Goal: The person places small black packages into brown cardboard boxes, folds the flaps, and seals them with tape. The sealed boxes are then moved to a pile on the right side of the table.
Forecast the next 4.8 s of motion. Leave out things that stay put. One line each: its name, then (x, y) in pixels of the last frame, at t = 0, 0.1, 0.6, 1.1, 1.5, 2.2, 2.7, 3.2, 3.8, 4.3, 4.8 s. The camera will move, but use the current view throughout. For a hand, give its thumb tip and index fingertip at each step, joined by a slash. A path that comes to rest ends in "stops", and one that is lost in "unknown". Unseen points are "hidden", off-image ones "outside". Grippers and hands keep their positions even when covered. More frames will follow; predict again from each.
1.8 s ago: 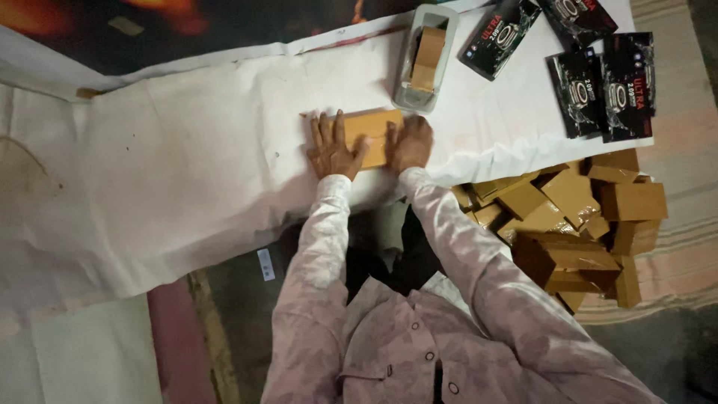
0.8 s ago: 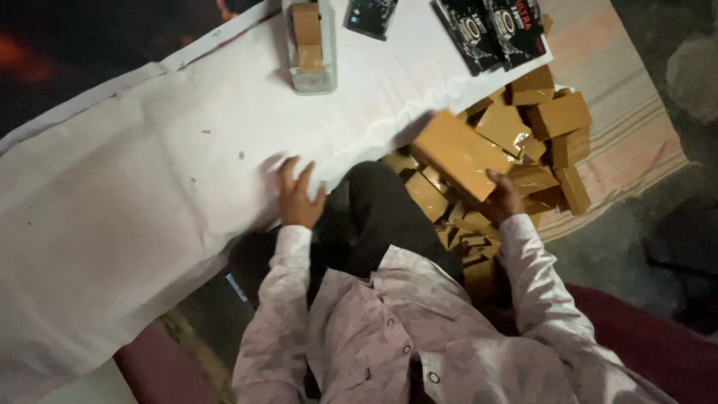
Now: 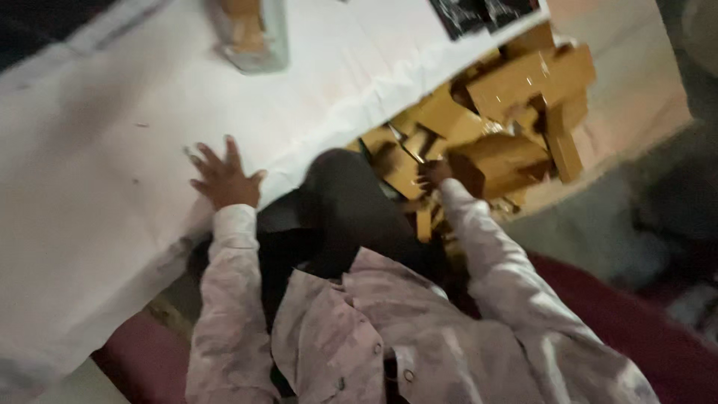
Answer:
brown cardboard box: (499, 164) (499, 164) (495, 163) (523, 118) (150, 165) (70, 163) (43, 159) (74, 157) (120, 184) (123, 161) (88, 175)
black smartwatch package: outside outside outside outside outside outside outside outside (164, 158) (190, 129) (164, 140)
left hand: (267, 173)/(229, 136) (267, 172)/(228, 136) (267, 172)/(228, 134) (270, 166)/(230, 129) (155, 144)/(134, 140) (214, 141)/(163, 69) (218, 170)/(192, 172) (173, 151)/(158, 144) (202, 166)/(136, 122) (197, 157)/(158, 128) (182, 155)/(109, 140)
right hand: (422, 160)/(423, 164) (414, 173)/(417, 175) (450, 176)/(456, 174) (473, 121)/(473, 105) (292, 169)/(265, 172) (241, 139)/(222, 89) outside (347, 41)/outside (252, 165)/(193, 120) (248, 123)/(277, 108) (233, 109)/(252, 55)

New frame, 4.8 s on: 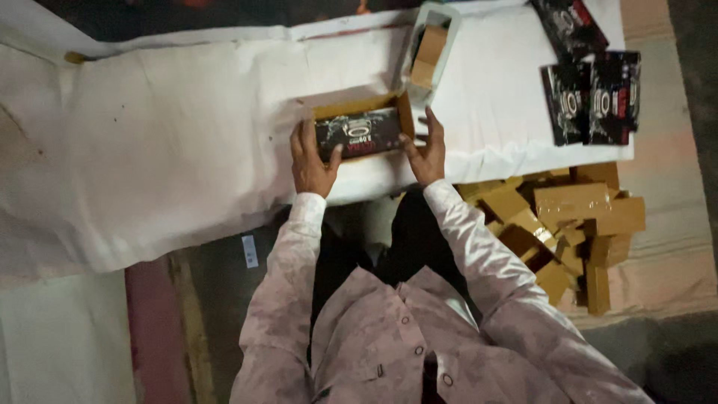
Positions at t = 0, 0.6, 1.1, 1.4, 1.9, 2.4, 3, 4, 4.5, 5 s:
brown cardboard box: (359, 129) (363, 132) (365, 123) (361, 130) (359, 133) (352, 140) (351, 144) (348, 153) (358, 155) (352, 152)
strip of brown tape: hidden hidden hidden hidden (423, 80) (412, 105) (390, 132) (354, 135) hidden hidden
left hand: (343, 151)/(309, 118) (350, 153)/(319, 117) (374, 155)/(357, 115) (402, 160)/(397, 105) (406, 158)/(407, 97) (395, 161)/(390, 101) (363, 177)/(334, 119) (363, 183)/(338, 119) (355, 160)/(327, 118) (357, 182)/(328, 124)
right hand: (401, 136)/(430, 107) (388, 144)/(409, 127) (398, 132)/(412, 123) (416, 129)/(420, 127) (433, 67)/(442, 74) (415, 109)/(417, 116) (398, 127)/(406, 130) (356, 148)/(370, 131) (340, 184)/(355, 135) (341, 178)/(362, 131)

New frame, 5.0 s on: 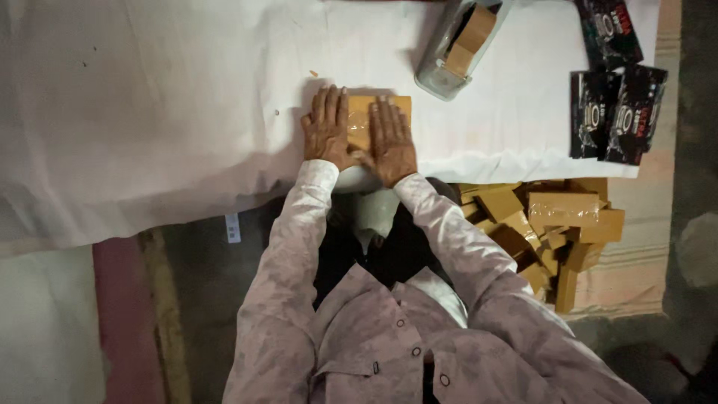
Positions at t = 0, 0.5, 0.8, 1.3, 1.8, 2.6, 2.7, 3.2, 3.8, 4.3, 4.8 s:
brown cardboard box: (362, 125) (367, 119) (368, 127) (369, 127) (363, 117) (378, 126) (375, 127) (377, 118) (379, 122) (383, 124) (367, 119)
left hand: (363, 158)/(340, 91) (353, 130)/(342, 87) (369, 151)/(343, 91) (371, 158)/(345, 91) (361, 157)/(356, 89) (373, 152)/(366, 105) (362, 138)/(360, 100) (354, 130)/(339, 98) (342, 101)/(337, 88) (360, 100)/(341, 96) (366, 104)/(352, 76)
right hand: (348, 152)/(376, 103) (339, 170)/(351, 125) (374, 183)/(364, 142) (353, 152)/(359, 108) (387, 161)/(388, 103) (371, 153)/(373, 106) (372, 160)/(379, 102) (406, 130)/(424, 101) (347, 114)/(351, 93) (407, 141)/(441, 128) (374, 77)/(380, 58)

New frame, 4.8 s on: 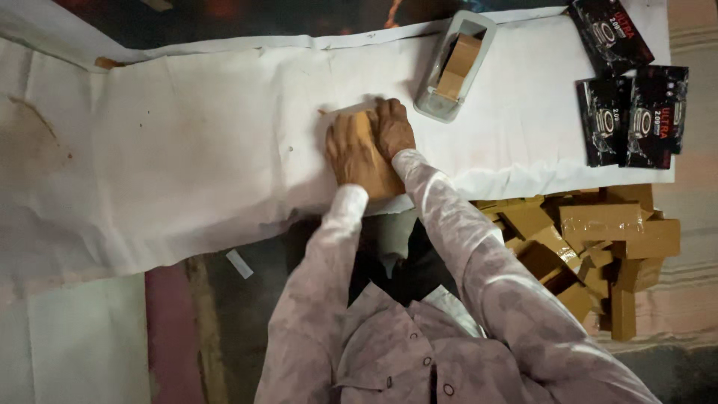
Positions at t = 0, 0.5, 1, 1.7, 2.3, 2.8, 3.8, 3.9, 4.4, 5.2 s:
brown cardboard box: (368, 155) (377, 164) (358, 138) (368, 151) (369, 148) (422, 190) (578, 273) stops
brown cardboard box with pale inner flaps: hidden hidden hidden hidden hidden hidden (547, 224) (547, 224) (547, 224) (582, 255)
left hand: (367, 142)/(352, 119) (384, 124)/(374, 117) (343, 142)/(324, 128) (351, 136)/(336, 130) (351, 132)/(334, 130) (413, 171)/(396, 160) (435, 213)/(410, 145) stops
right hand: (374, 116)/(379, 99) (372, 196)/(394, 172) (376, 131)/(385, 96) (387, 143)/(411, 119) (396, 122)/(405, 113) (449, 195)/(473, 177) (506, 231)/(499, 233) (481, 236)/(478, 240) (499, 215)/(497, 226) (573, 273)/(559, 266)

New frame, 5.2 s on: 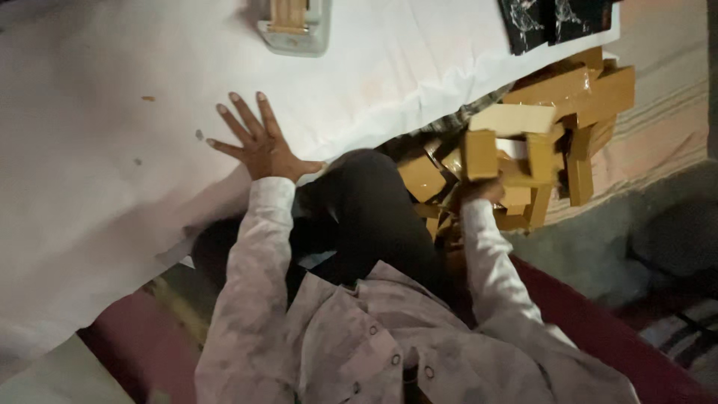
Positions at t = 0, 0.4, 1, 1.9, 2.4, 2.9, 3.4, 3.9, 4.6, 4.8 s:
brown cardboard box with pale inner flaps: (510, 148) (449, 91) (161, 130) (171, 147) (186, 128) (194, 128) (162, 151) (172, 143) (150, 176) (159, 166)
black smartwatch package: outside outside outside (128, 61) (188, 97) (174, 163) (146, 161) (187, 151) (164, 179) (166, 172)
left hand: (326, 164)/(254, 90) (263, 128)/(250, 102) (191, 156)/(104, 170) (249, 135)/(249, 137) (194, 128)/(187, 106) (131, 88)/(133, 84) (152, 90)/(140, 80) (139, 82)/(130, 80) (140, 131)/(80, 114) (147, 170)/(107, 167)
right hand: (506, 169)/(492, 162) (455, 129)/(453, 117) outside (209, 101)/(183, 116) (251, 144)/(229, 91) (252, 190)/(212, 126) (200, 175)/(132, 99) (242, 142)/(246, 118) (213, 199)/(177, 122) (217, 193)/(174, 108)

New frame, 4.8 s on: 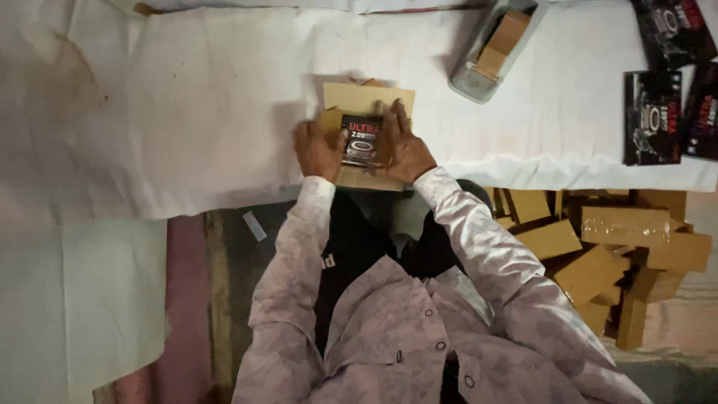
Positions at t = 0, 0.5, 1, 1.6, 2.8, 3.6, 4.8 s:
brown cardboard box with pale inner flaps: (365, 135) (362, 130) (371, 128) (362, 122) (400, 126) (411, 114) (409, 112)
black smartwatch package: (361, 141) (360, 142) (363, 126) (361, 109) hidden hidden hidden
left hand: (341, 135)/(319, 120) (355, 192)/(351, 146) (378, 130)/(336, 78) (376, 111)/(333, 79) (417, 160)/(417, 112) (447, 150)/(460, 84) (447, 145)/(450, 74)
right hand: (373, 175)/(391, 105) (377, 149)/(388, 98) (381, 126)/(395, 102) (369, 88)/(361, 84) (471, 137)/(482, 122) (492, 60)/(515, 73) (468, 95)/(466, 97)

